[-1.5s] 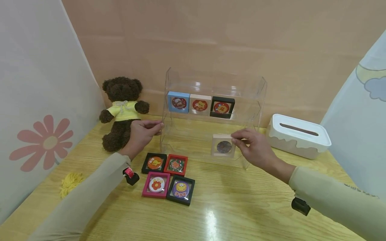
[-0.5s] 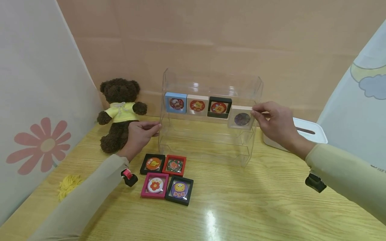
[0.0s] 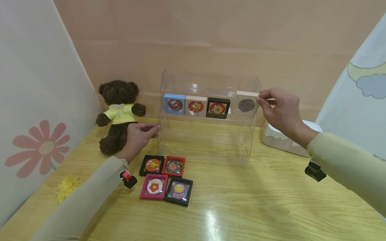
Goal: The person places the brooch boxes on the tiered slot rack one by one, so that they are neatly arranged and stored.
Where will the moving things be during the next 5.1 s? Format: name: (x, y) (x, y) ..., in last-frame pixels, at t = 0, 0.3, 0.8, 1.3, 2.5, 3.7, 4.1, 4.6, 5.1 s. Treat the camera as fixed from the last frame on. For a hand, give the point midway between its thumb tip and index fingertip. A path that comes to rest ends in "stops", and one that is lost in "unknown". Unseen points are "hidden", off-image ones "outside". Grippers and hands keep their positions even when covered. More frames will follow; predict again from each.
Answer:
cream box with gray brooch: (246, 104) (248, 98) (246, 95) (243, 99) (241, 109) stops
right hand: (263, 98) (266, 92) (263, 89) (258, 92) (255, 103) (257, 103) (252, 108) (218, 143) (196, 179)

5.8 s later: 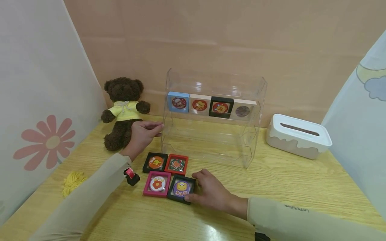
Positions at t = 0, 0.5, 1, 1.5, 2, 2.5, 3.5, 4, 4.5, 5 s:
black box with purple brooch: (182, 189) (182, 189) (183, 190) (184, 191) (183, 197) (189, 199) (209, 173) (211, 153) (206, 133) (198, 123)
right hand: (191, 189) (190, 192) (191, 194) (192, 193) (193, 195) (200, 197) (220, 172) (223, 153) (218, 133) (209, 123)

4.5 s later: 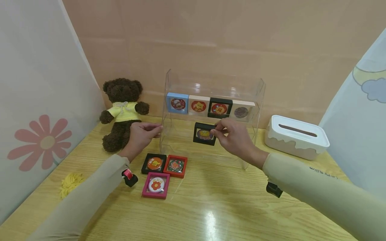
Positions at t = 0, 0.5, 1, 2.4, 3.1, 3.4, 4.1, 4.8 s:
black box with purple brooch: (205, 134) (197, 124) (190, 122) (175, 126) stops
right hand: (217, 134) (208, 124) (199, 122) (184, 125) (185, 125) (185, 135) (183, 166) (184, 170)

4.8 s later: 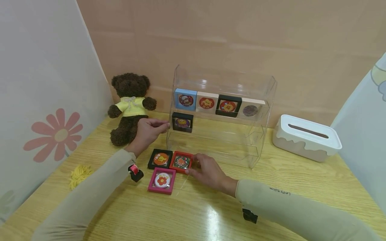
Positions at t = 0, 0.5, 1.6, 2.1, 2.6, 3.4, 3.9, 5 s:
right hand: (190, 167) (190, 165) (191, 165) (192, 166) (192, 167) (191, 166) (191, 166) (196, 161)

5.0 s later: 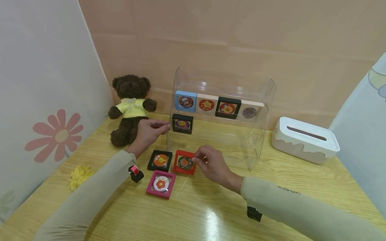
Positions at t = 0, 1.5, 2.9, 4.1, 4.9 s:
red brooch box: (185, 163) (206, 126) (205, 126) stops
right hand: (196, 162) (219, 124) (216, 125) (214, 134) (191, 185)

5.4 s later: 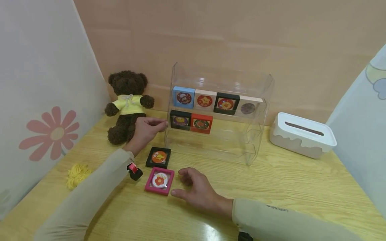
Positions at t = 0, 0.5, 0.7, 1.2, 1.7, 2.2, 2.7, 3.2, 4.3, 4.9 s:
pink brooch box: (159, 181) (159, 181) (159, 181) (162, 182) (166, 185) (172, 189) (172, 193) (181, 191) (217, 164) (226, 141)
right hand: (176, 184) (171, 181) (169, 182) (171, 184) (175, 188) (181, 195) (184, 193) (194, 187) (232, 163) (242, 139)

